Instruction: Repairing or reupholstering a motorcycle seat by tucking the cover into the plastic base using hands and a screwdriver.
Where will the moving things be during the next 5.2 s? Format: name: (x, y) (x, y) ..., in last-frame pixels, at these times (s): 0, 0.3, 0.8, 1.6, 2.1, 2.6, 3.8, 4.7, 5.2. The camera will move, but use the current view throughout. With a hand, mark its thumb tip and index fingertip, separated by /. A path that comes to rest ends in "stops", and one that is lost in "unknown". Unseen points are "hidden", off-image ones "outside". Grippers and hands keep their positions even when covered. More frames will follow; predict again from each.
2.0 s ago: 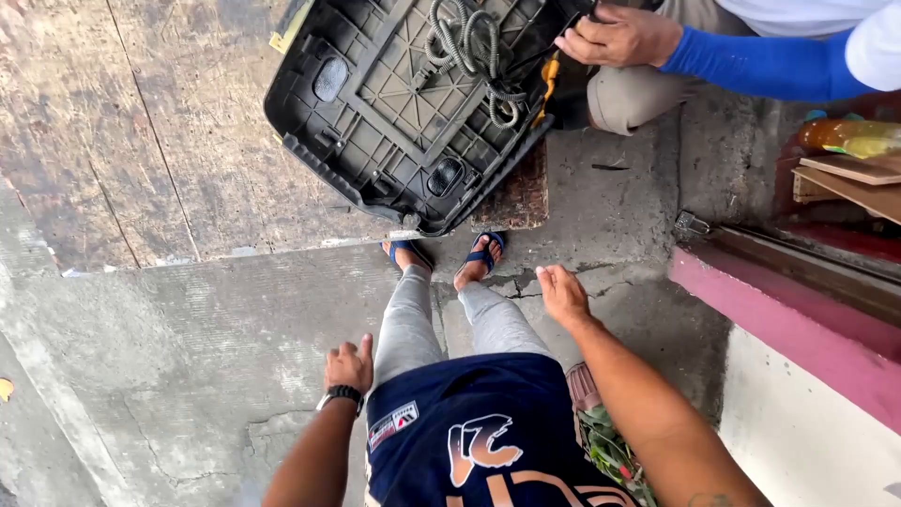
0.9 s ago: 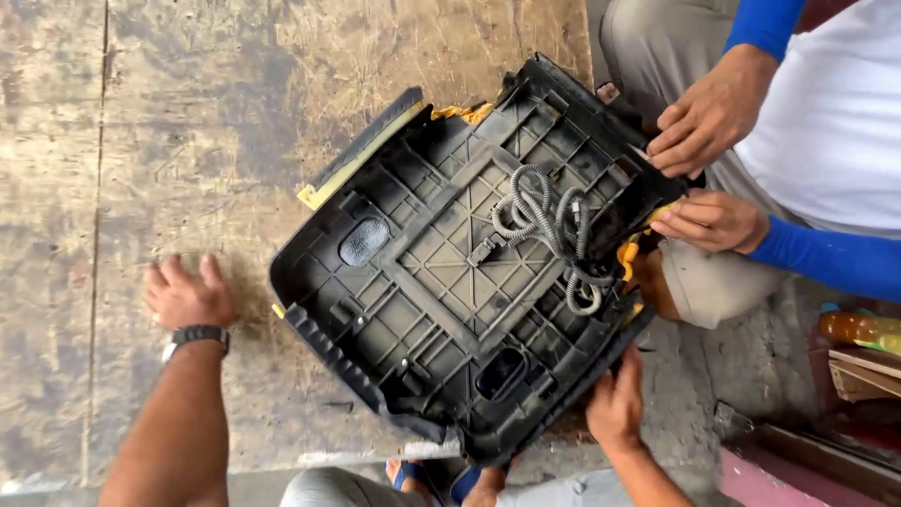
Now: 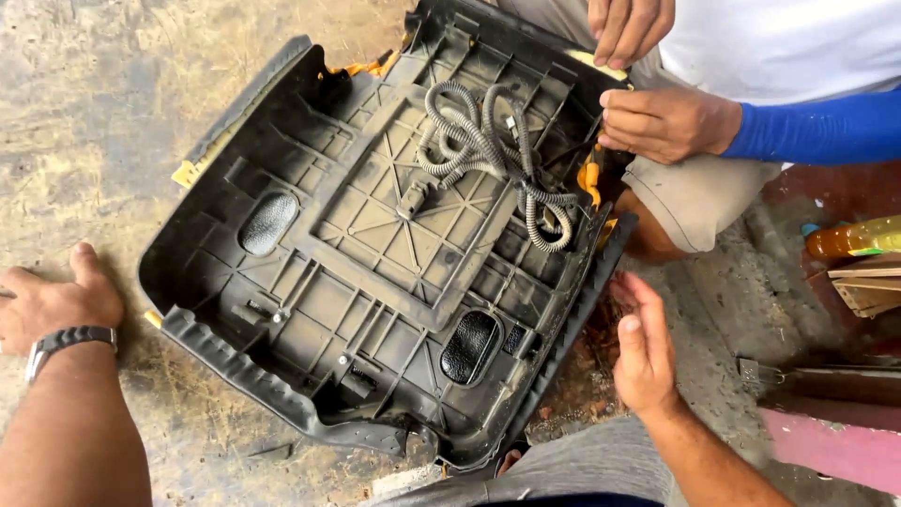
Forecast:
right hand: (632, 319)/(630, 272) (655, 246)/(661, 197) (620, 169)/(598, 169) (620, 174)/(603, 170) (610, 171)/(589, 174) (613, 172)/(590, 176) (611, 175)/(583, 180) (605, 176)/(582, 179) (595, 177)/(569, 184)

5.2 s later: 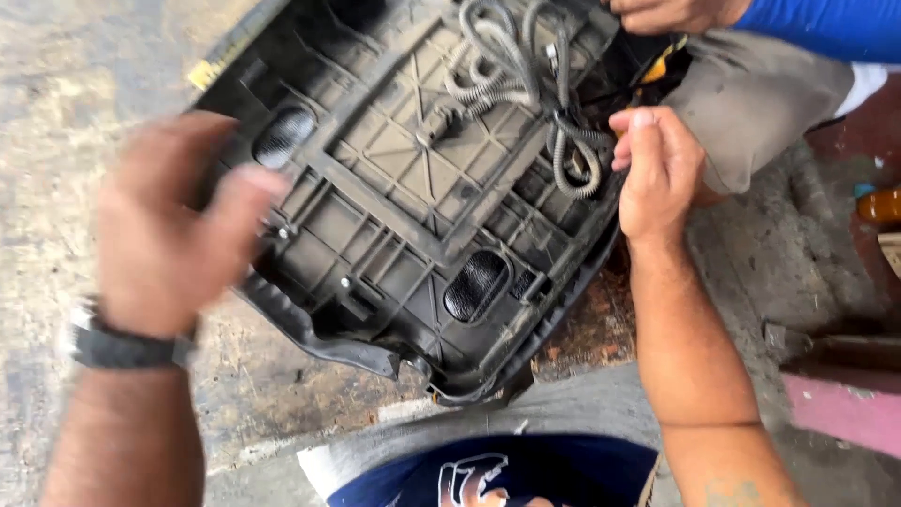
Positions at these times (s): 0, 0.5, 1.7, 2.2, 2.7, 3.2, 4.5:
black seat with ribbed plastic base and attached cable: (422, 146) (422, 138) (407, 149) (391, 157) (401, 151) (406, 150) (416, 145)
left hand: (276, 174)/(237, 127) (581, 304)/(568, 309) (629, 246)/(617, 219) (609, 239)/(610, 231) (630, 269)/(618, 223) (220, 195)/(132, 179) (190, 181)/(114, 186)
right hand: (645, 114)/(614, 125) (665, 113)/(624, 123) (690, 75)/(680, 72) outside/(663, 18) (638, 3)/(661, 13) (628, 16)/(644, 20) (636, 9)/outside

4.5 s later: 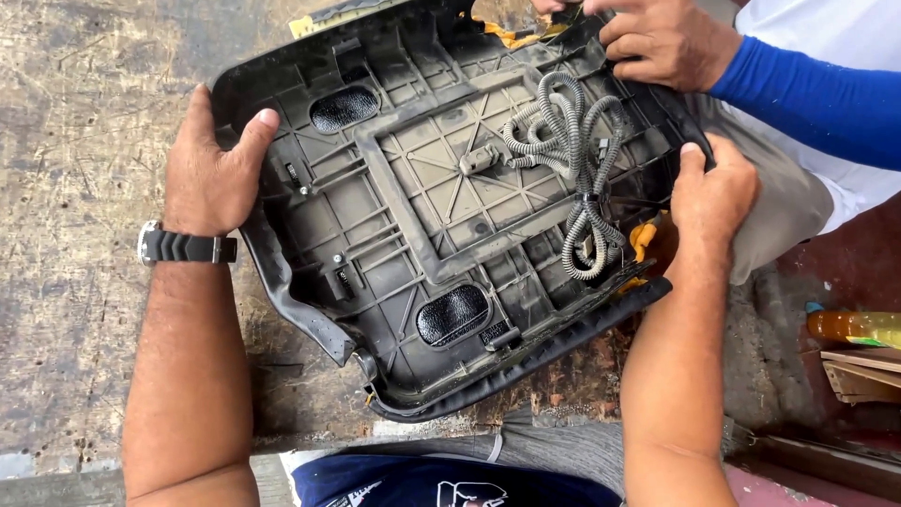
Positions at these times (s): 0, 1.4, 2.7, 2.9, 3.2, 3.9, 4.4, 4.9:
left hand: (267, 112)/(196, 86) (276, 119)/(199, 87) (277, 125)/(200, 93) (274, 125)/(210, 92) (275, 125)/(203, 93) (256, 117)/(192, 88) (245, 114)/(211, 91) (253, 121)/(202, 94)
right hand: (693, 147)/(694, 137) (699, 144)/(701, 133) (770, 135)/(768, 136) (737, 224)/(725, 194) (691, 259)/(663, 237) (668, 245)/(652, 238) stops

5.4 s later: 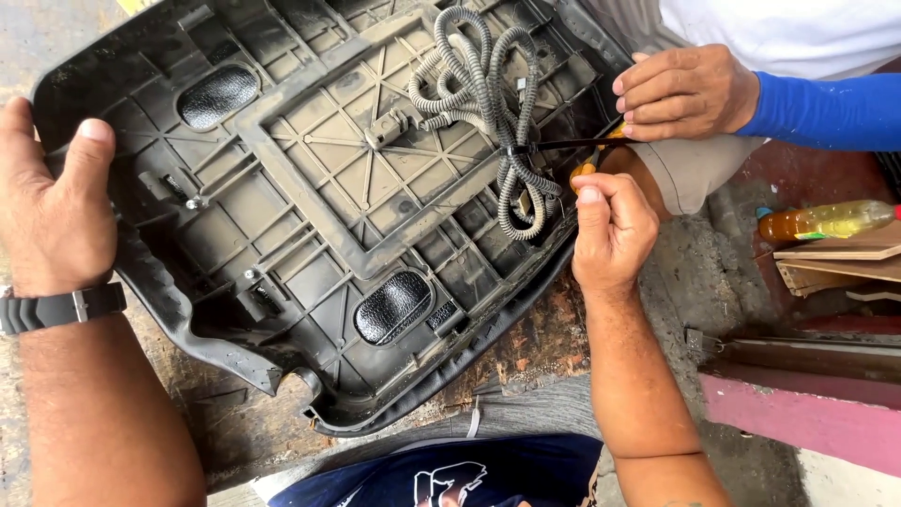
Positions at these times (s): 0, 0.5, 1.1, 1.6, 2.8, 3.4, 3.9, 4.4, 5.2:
left hand: (93, 126)/(18, 98) (94, 125)/(14, 99) (96, 124)/(14, 98) (93, 123)/(13, 100) (94, 123)/(14, 98) (82, 114)/(60, 90) unknown

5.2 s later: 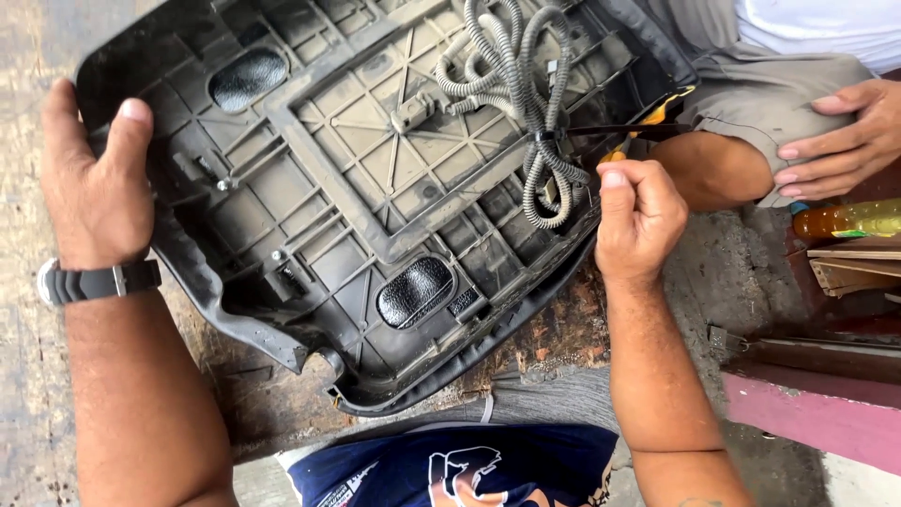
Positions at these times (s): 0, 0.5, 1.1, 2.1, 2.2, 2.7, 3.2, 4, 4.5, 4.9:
black seat with ribbed plastic base and attached cable: (394, 131) (396, 131) (408, 127) (418, 129) (417, 129) (421, 129) (421, 131) (402, 132) (417, 115) (396, 126)
left hand: (133, 105)/(59, 80) (133, 108)/(61, 83) (138, 107)/(67, 81) (147, 107)/(80, 79) (147, 107)/(80, 79) (147, 106)/(81, 78) (148, 108)/(77, 82) (152, 109)/(93, 80) (130, 102)/(54, 76) (150, 103)/(104, 72)
right hand: (616, 172)/(602, 173) (614, 172)/(602, 174) (612, 171)/(602, 177) (616, 169)/(606, 177) (617, 168)/(606, 176) (615, 169)/(606, 178) (614, 170)/(605, 178) (614, 163)/(606, 168) outside (611, 163)/(602, 162)

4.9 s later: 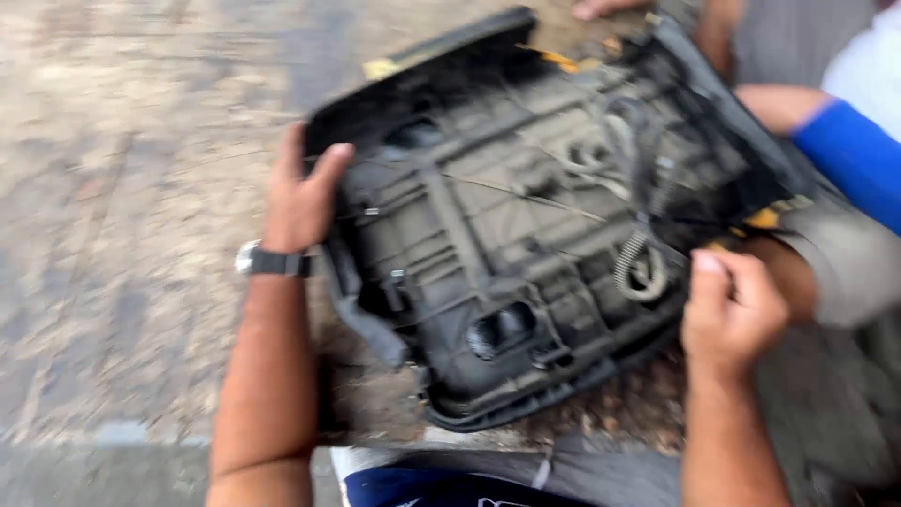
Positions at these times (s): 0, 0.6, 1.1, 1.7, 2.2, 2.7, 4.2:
black seat with ribbed plastic base and attached cable: (518, 193) (524, 191) (525, 192) (534, 195) (545, 203) (542, 199) (529, 194)
left hand: (344, 149)/(319, 123) (339, 146)/(294, 123) (339, 146)/(294, 123) (340, 152)/(317, 125) (337, 157)/(306, 131) (341, 154)/(301, 129) (345, 150)/(297, 127)
right hand: (714, 257)/(704, 255) (714, 259)/(706, 260) (713, 257)/(704, 261) (719, 260)/(711, 266) (730, 271)/(719, 277) (721, 265)/(712, 270) (717, 261)/(710, 266)

